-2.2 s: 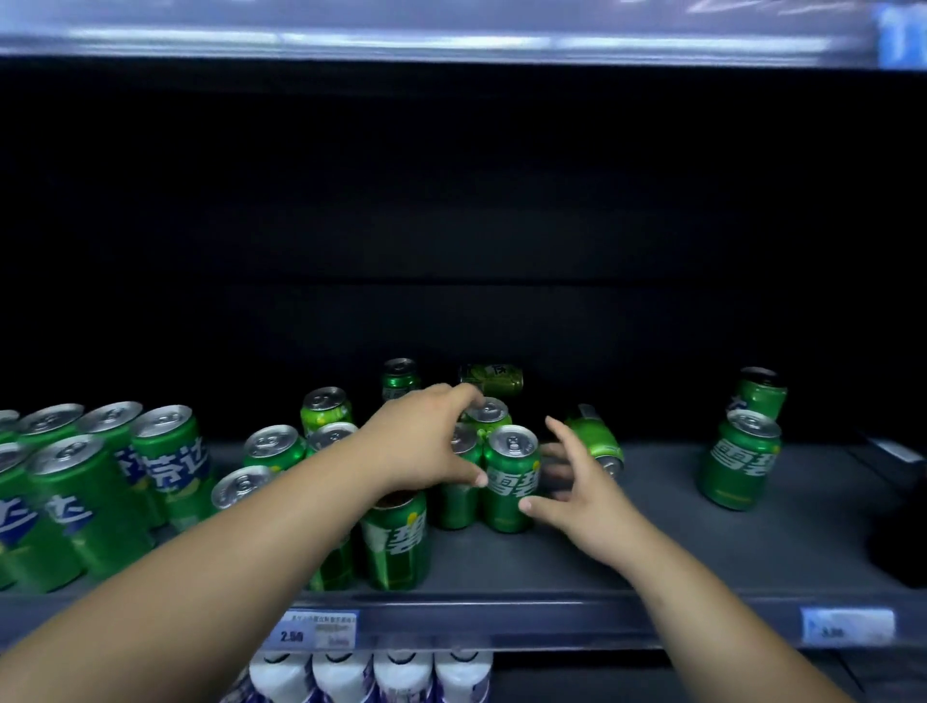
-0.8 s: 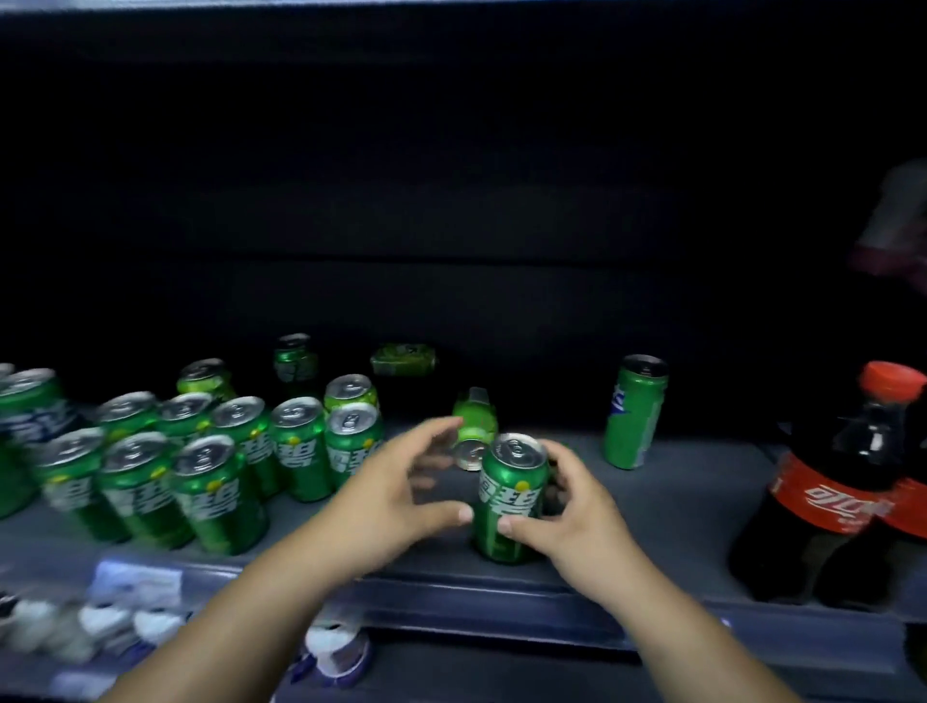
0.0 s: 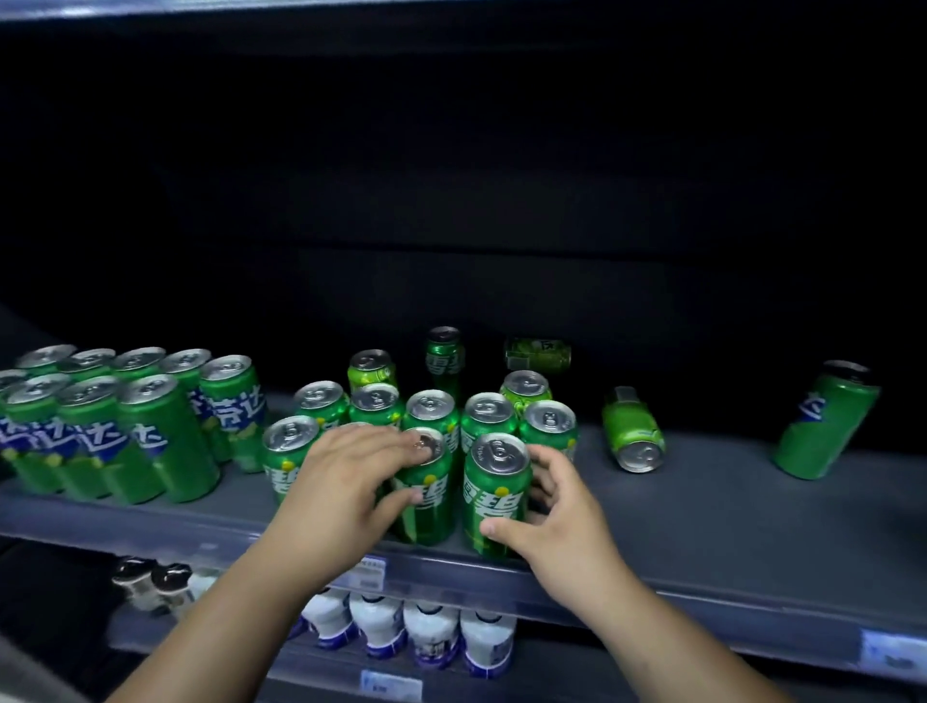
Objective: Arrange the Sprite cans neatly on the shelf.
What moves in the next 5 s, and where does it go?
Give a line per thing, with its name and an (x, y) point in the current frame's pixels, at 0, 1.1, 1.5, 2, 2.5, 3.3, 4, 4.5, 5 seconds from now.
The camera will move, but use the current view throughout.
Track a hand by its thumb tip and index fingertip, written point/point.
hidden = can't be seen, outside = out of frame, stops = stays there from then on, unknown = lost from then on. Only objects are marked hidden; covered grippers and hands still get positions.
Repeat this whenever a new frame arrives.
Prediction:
green Sprite can: (445, 359) (445, 359) (442, 354) (445, 366) (503, 335) (551, 507) (550, 504) (558, 498) (558, 498)
left hand: (425, 495)/(427, 454) (416, 418)/(420, 403) (425, 408)/(414, 376) (423, 409)/(412, 379) (420, 407)/(415, 389) (413, 448)/(410, 441) (502, 509)/(502, 455) (546, 515)/(526, 432) (539, 511)/(508, 400)
right hand: (477, 532)/(513, 449) (467, 384)/(479, 326) (444, 360)/(436, 313) (449, 378)/(428, 337) (501, 343)/(487, 281) (559, 515)/(551, 454) (556, 516)/(547, 465) (570, 427)/(561, 398) (555, 433)/(541, 406)

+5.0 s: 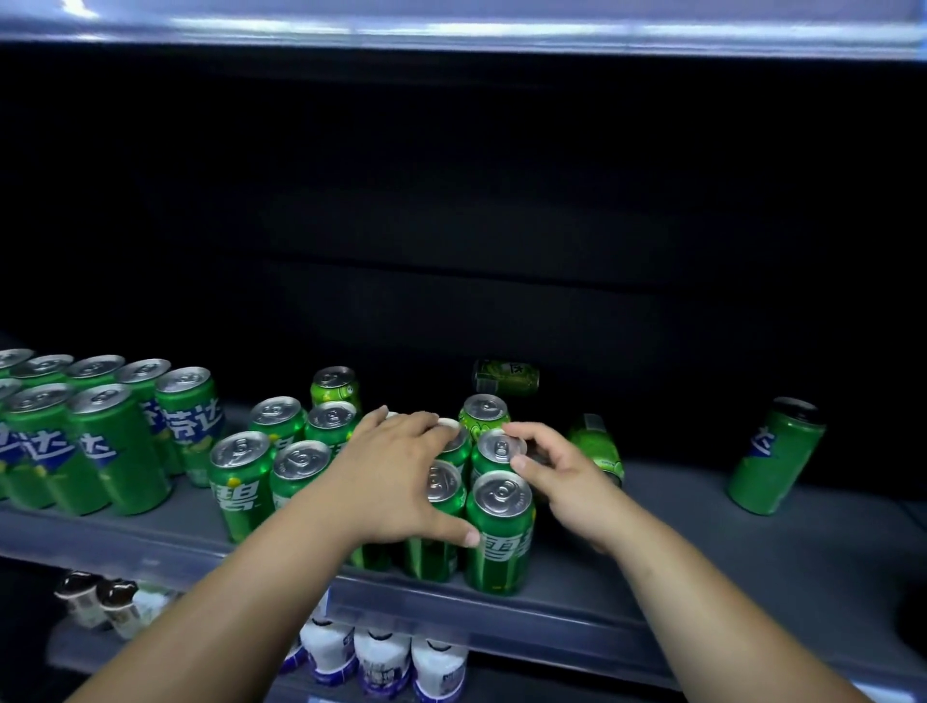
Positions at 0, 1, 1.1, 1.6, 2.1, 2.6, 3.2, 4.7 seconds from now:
lime green Mirinda can: (595, 449) (595, 449) (595, 449) (592, 448) (645, 499) (667, 517) (672, 498) hidden
tall green Fanta can: (775, 455) (775, 455) (775, 455) (775, 455) (775, 455) (778, 456) (778, 473) (143, 437)
left hand: (480, 538)/(464, 423) (482, 542)/(463, 427) (483, 541)/(464, 425) (545, 539)/(530, 442) (634, 565)/(629, 500) (669, 548)/(662, 450) (685, 510)/(677, 451) (66, 470)/(73, 401)
right hand: (506, 459)/(495, 431) (505, 458)/(496, 425) (509, 462)/(506, 420) (567, 475)/(591, 438) (625, 491)/(661, 436) (770, 455)/(819, 427) (773, 459)/(805, 411) (100, 425)/(114, 392)

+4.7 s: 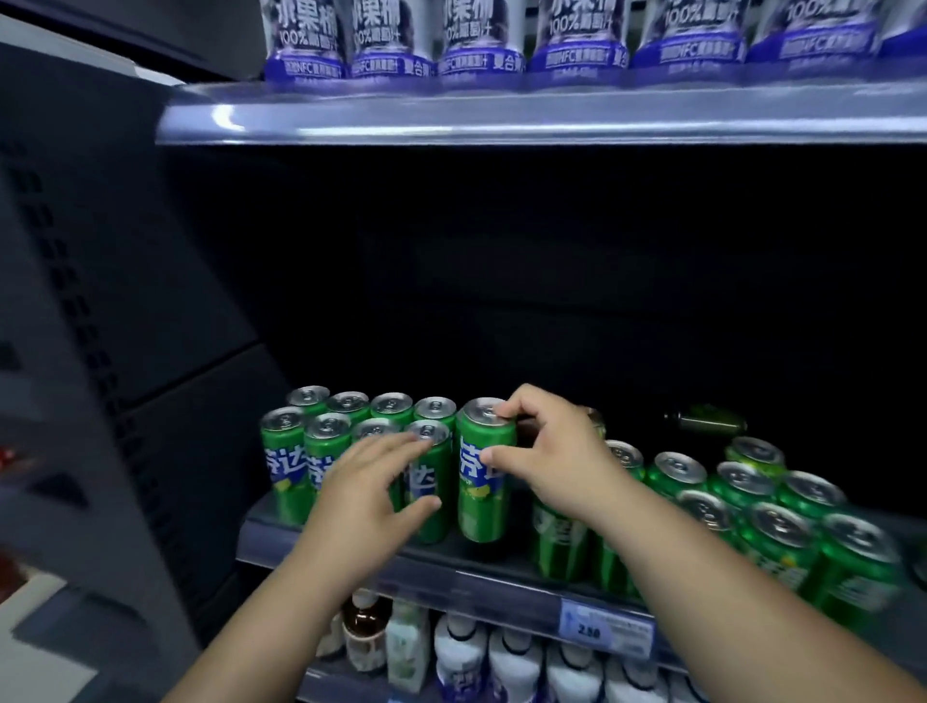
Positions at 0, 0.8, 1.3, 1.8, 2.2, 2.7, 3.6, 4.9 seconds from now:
tall green Fanta can: (485, 471) (471, 494) stops
left hand: (440, 500)/(432, 436) (417, 512)/(427, 440) (510, 495)/(509, 435) (854, 584)/(843, 516) outside/(864, 522) outside outside (620, 428)/(619, 396)
right hand: (477, 459)/(498, 429) (480, 481)/(488, 462) (554, 479)/(558, 444) outside outside outside outside (730, 456)/(720, 411)

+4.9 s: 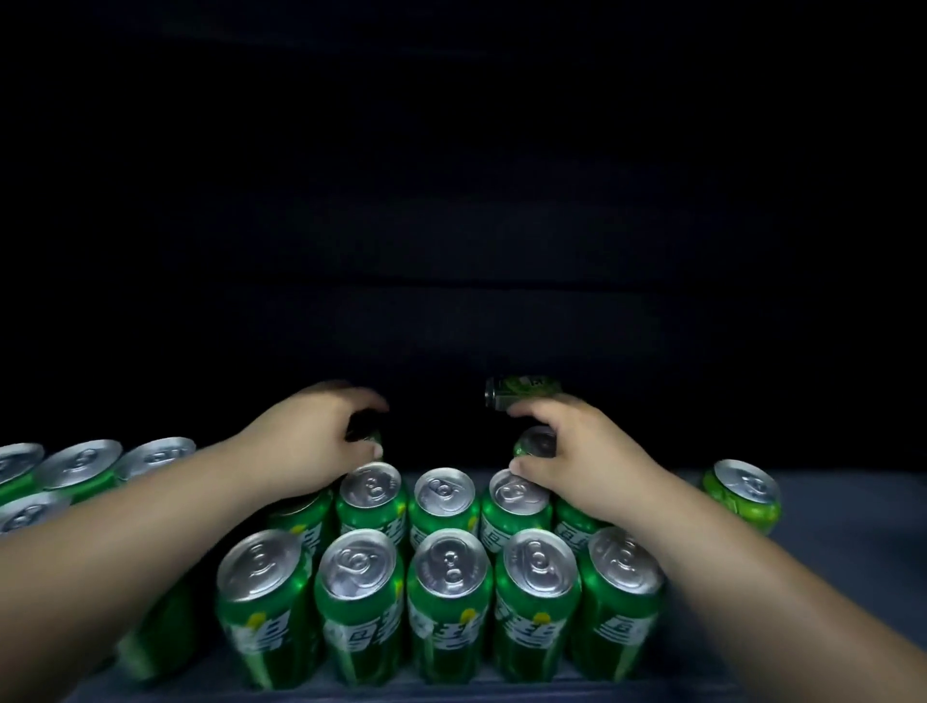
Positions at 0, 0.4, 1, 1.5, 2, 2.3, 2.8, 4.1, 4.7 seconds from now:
lime green Mirinda can: (364, 435) (356, 446) (355, 444) (430, 392) (802, 447) outside (916, 634) (793, 590) (776, 587)
lime green Mirinda can: (537, 445) (538, 454) (533, 448) (573, 416) outside outside outside (851, 572) (816, 566)
left hand: (385, 443)/(391, 397) (352, 459)/(381, 406) (350, 468)/(384, 413) (431, 402)/(466, 321) (849, 463)/(874, 355) outside outside (845, 656)/(796, 557) (844, 675)/(751, 574)
right hand: (510, 462)/(504, 404) (534, 457)/(506, 405) (529, 472)/(494, 425) (573, 422)/(551, 356) outside outside outside/(903, 511) (886, 628)/(896, 522) (901, 650)/(855, 519)

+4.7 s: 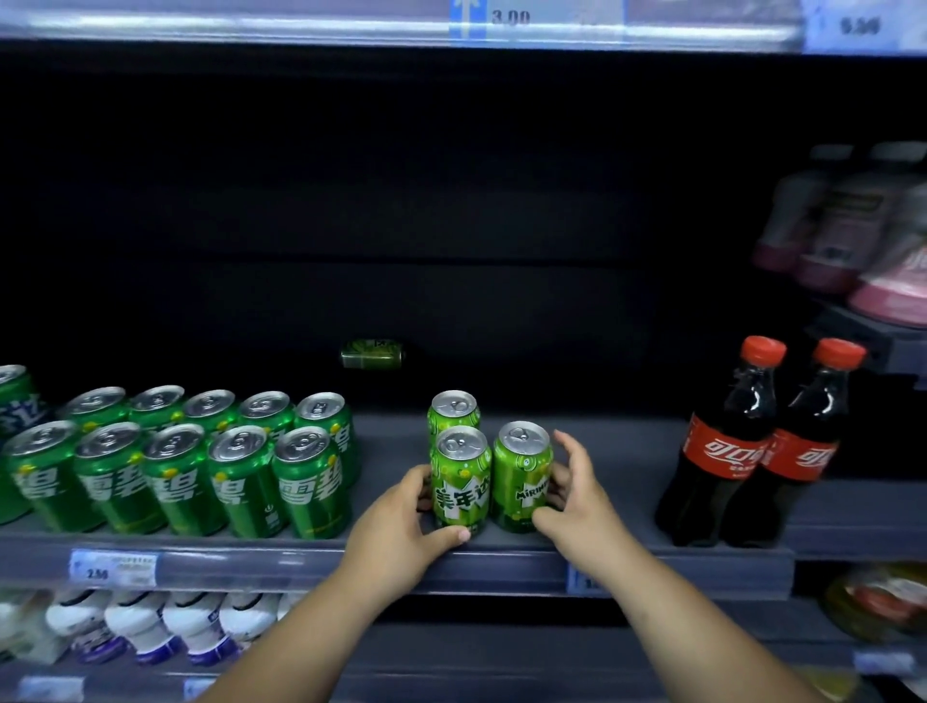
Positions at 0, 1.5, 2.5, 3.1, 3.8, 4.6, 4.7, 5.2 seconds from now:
lime green Mirinda can: (461, 483) (455, 482) (427, 485) stops
lime green Mirinda can: (521, 475) (518, 481) (489, 485) (487, 473) stops
left hand: (471, 538)/(446, 474) (466, 533)/(449, 463) (437, 537)/(425, 456) (359, 467)/(356, 440) (363, 478)/(357, 453) (350, 459)/(351, 415) (345, 445)/(348, 401) (286, 448)/(305, 380)
right hand: (524, 523)/(546, 436) (505, 531)/(528, 451) (483, 508)/(490, 463) (449, 427)/(434, 395) (436, 416)/(430, 389) (419, 418)/(418, 370) (412, 414)/(410, 362) (309, 445)/(313, 367)

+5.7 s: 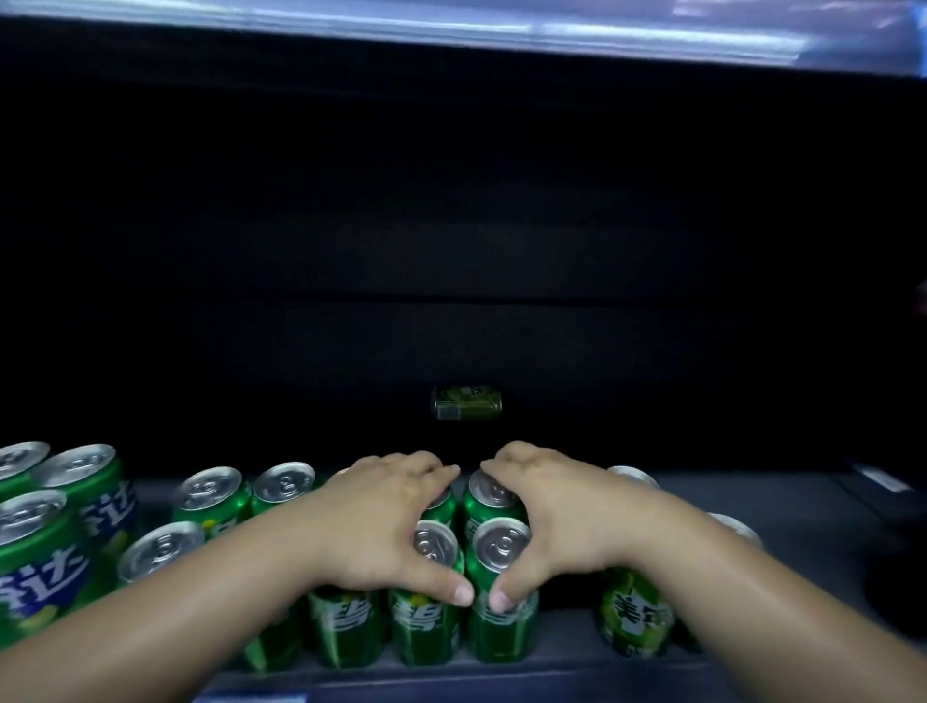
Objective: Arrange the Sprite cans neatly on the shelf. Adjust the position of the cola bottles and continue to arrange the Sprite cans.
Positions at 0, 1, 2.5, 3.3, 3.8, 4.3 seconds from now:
Coca-Cola bottle with red cap: outside outside (832, 480) (888, 489) (889, 479) (889, 479)
left hand: (475, 602)/(462, 461) outside (873, 518)/(852, 439) (920, 520)/(898, 438) (760, 514)/(729, 463) (469, 514)/(450, 454)
right hand: (491, 608)/(475, 454) outside (912, 538)/(909, 459) outside outside/(874, 450) (559, 477)/(552, 412)

